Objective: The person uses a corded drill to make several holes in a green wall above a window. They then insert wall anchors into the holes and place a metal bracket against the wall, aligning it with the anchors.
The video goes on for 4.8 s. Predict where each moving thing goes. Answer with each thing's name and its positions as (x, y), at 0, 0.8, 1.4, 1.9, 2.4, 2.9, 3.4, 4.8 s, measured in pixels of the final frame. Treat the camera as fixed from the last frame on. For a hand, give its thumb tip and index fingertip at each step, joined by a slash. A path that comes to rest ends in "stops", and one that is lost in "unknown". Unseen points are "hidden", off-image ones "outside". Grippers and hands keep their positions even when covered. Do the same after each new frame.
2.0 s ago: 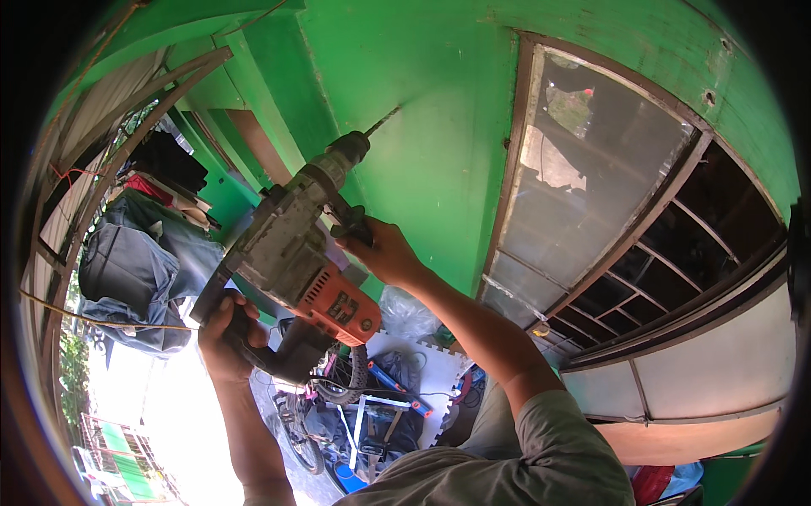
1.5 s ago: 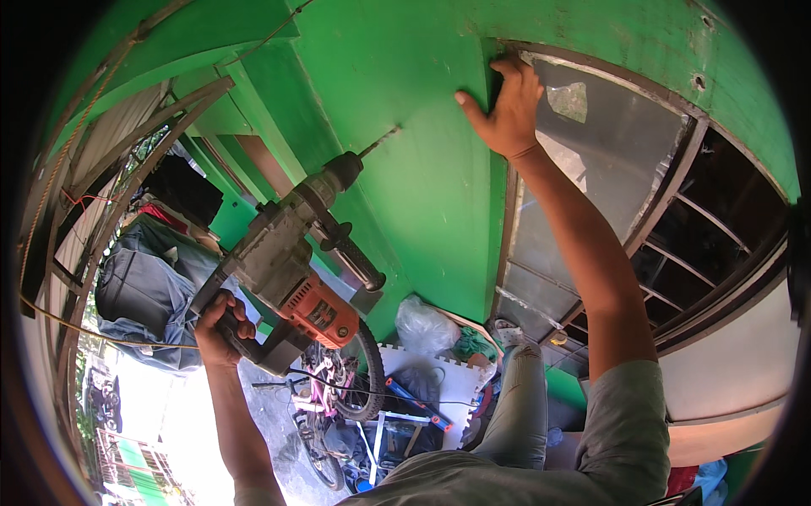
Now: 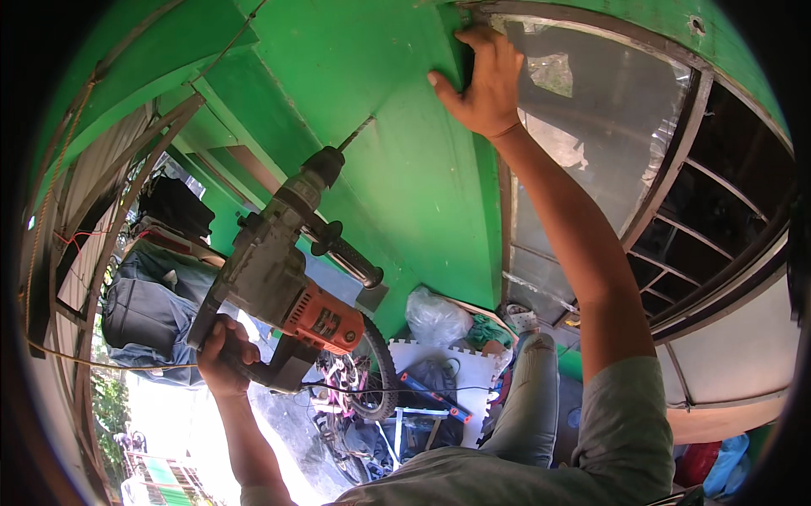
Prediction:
orange and grey corded hammer drill: (270, 275) (273, 265) (272, 259) (274, 257) (279, 251) (280, 249) stops
left hand: (215, 326)/(228, 324) (213, 318)/(229, 313) (217, 311)/(230, 308) (216, 310)/(228, 311) (224, 298)/(237, 296) (224, 298)/(235, 296) (223, 296)/(233, 297) (230, 297)/(242, 294)
right hand: (435, 74)/(458, 36) (437, 69)/(462, 31) (439, 71)/(462, 32) (440, 70)/(463, 32) (440, 70)/(464, 33) (440, 70)/(463, 32) (439, 69)/(464, 31) (422, 173)/(434, 139)

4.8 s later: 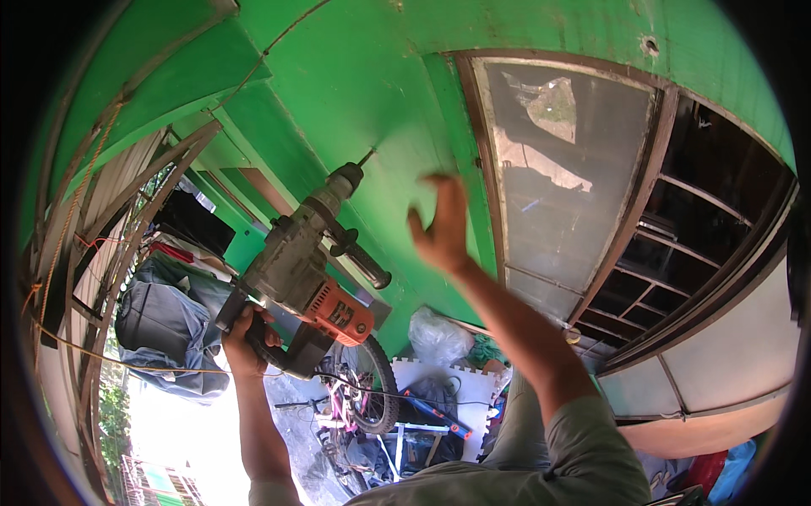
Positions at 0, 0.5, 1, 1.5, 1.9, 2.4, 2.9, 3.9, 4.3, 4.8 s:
orange and grey corded hammer drill: (294, 268) (287, 295) (309, 267) (293, 290) (304, 265) (280, 307) (232, 280) (170, 203) (158, 186) (160, 182)
left hand: (244, 310)/(255, 309) (240, 335)/(249, 336) (263, 303)/(273, 308) (245, 331)/(255, 334) (261, 308)/(270, 307) (234, 349)/(243, 347) (181, 338)/(193, 337) (113, 256)/(126, 255) (100, 231)/(113, 236) (104, 227)/(115, 233)
right hand: (414, 207)/(424, 176) (335, 287)/(338, 273) (360, 259)/(371, 257) (347, 285)/(363, 279) (363, 266)/(375, 261) (342, 303)/(358, 291) (300, 269)/(314, 255) (251, 192)/(272, 181) (232, 183)/(252, 174) (237, 181)/(258, 177)

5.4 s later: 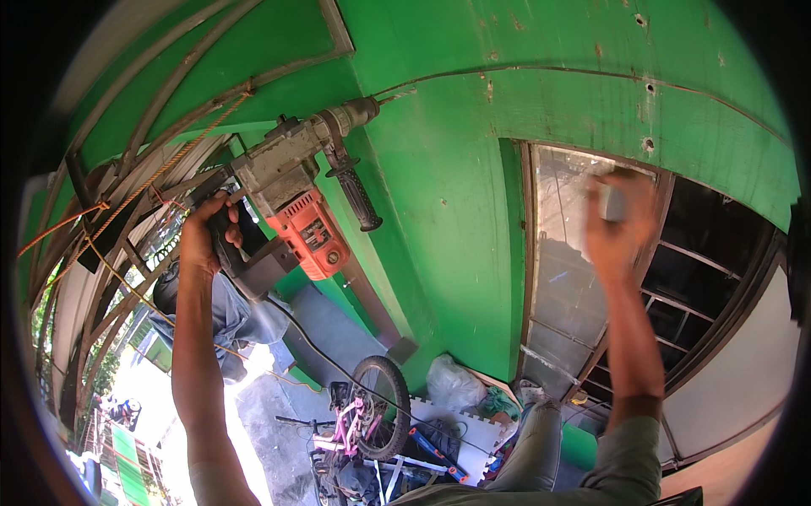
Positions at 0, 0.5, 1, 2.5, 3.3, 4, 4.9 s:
orange and grey corded hammer drill: (279, 177) (279, 174) (279, 169) (286, 162) (289, 156) (289, 167) (279, 172)
left hand: (218, 192)/(226, 201) (215, 187)/(226, 195) (214, 178)/(224, 189) (220, 167)/(228, 179) (228, 166)/(234, 176) (224, 174)/(232, 183) (211, 188)/(219, 197)
right hand: (595, 183)/(604, 178) (691, 134)/(717, 125) (688, 134)/(711, 121) (688, 131)/(712, 118) (686, 130)/(717, 120) (345, 223)/(360, 181) (341, 195)/(353, 193)

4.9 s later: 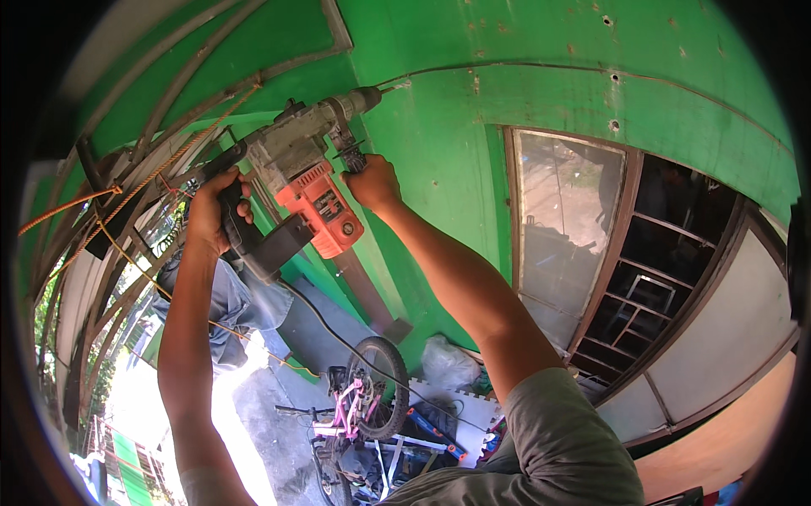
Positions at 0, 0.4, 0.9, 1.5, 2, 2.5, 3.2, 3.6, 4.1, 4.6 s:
orange and grey corded hammer drill: (291, 154) (272, 151) (269, 114) (273, 113) (274, 108) (270, 112) (261, 102) (259, 100) (258, 96) (256, 92)
left hand: (232, 166)/(238, 175) (209, 167)/(216, 175) (208, 124)/(214, 132) (212, 126)/(218, 135) (210, 117)/(214, 128) (212, 120)/(218, 128) (204, 107)/(210, 116) (203, 108)/(205, 117) stops
right hand: (345, 176)/(355, 174) (333, 168)/(341, 166) (337, 137)/(341, 136) (341, 136)/(345, 134) (431, 136)/(443, 122) (483, 166)/(497, 143) (462, 161)/(490, 141) (458, 162)/(486, 142) (457, 161)/(483, 142) (454, 163)/(478, 142)

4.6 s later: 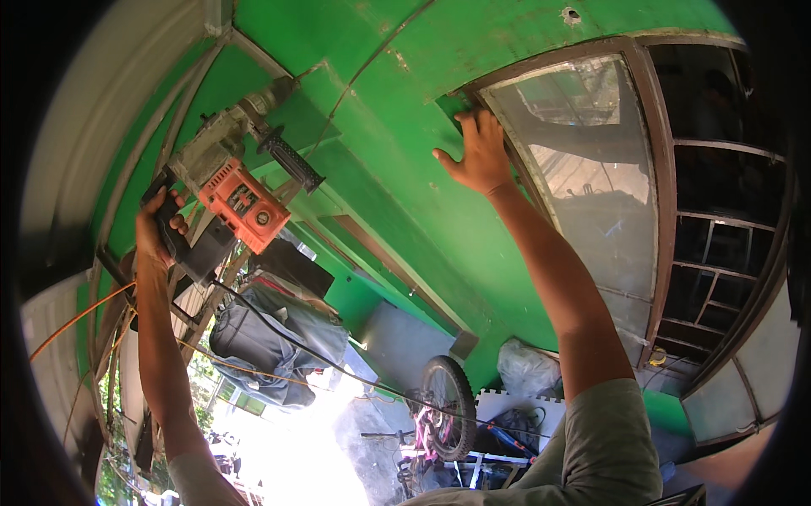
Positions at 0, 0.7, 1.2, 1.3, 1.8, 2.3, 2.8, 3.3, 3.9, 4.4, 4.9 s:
orange and grey corded hammer drill: (208, 157) (208, 158) (212, 158) (208, 160) (194, 177) (185, 180) (315, 450) outside (540, 468) (542, 436) (543, 430)
left hand: (163, 187)/(169, 193) (163, 183)/(169, 191) (173, 189)/(179, 195) (172, 187)/(178, 193) (180, 186)/(188, 194) (170, 193)/(183, 198) (300, 474)/(308, 462) outside outside outside outside
right hand: (441, 151)/(457, 116) (437, 153)/(454, 120) (433, 153)/(450, 119) (432, 152)/(449, 118) (435, 140)/(459, 108) (303, 178)/(321, 175) (394, 437)/(399, 438) outside (558, 446)/(561, 439) (550, 405)/(551, 403) (539, 408)/(538, 401)

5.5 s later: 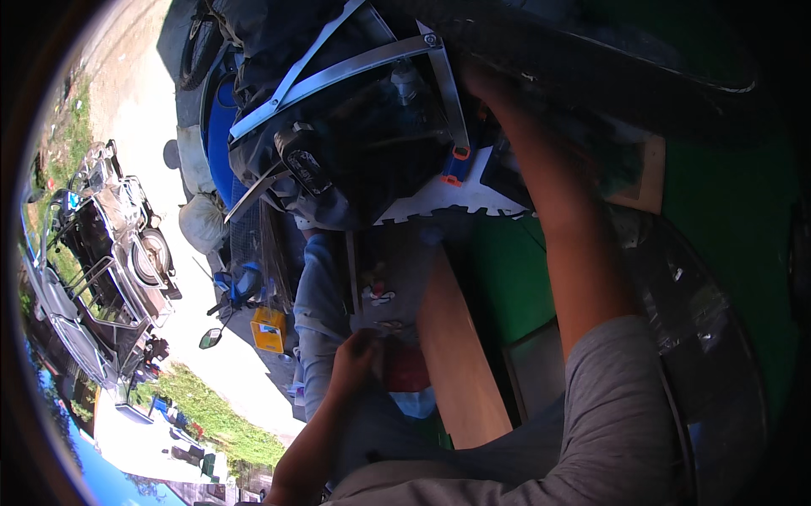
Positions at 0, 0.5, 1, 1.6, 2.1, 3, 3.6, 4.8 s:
bunch of green wall anchors and screws: hidden hidden hidden hidden hidden (473, 170) (462, 209) (421, 162)
left hand: (376, 343)/(377, 334) (380, 343)/(383, 334) (385, 337)/(389, 328) (385, 331)/(389, 325) (388, 326)/(392, 319) (412, 220)/(420, 205) (423, 173)/(464, 168) (404, 173)/(406, 155)
right hand: (460, 53)/(463, 41) (457, 38)/(458, 25) (450, 47)/(452, 32) (449, 55)/(452, 39) (442, 50)/(445, 34) (468, 180)/(464, 152) (461, 235)/(471, 184) (426, 163)/(432, 159)

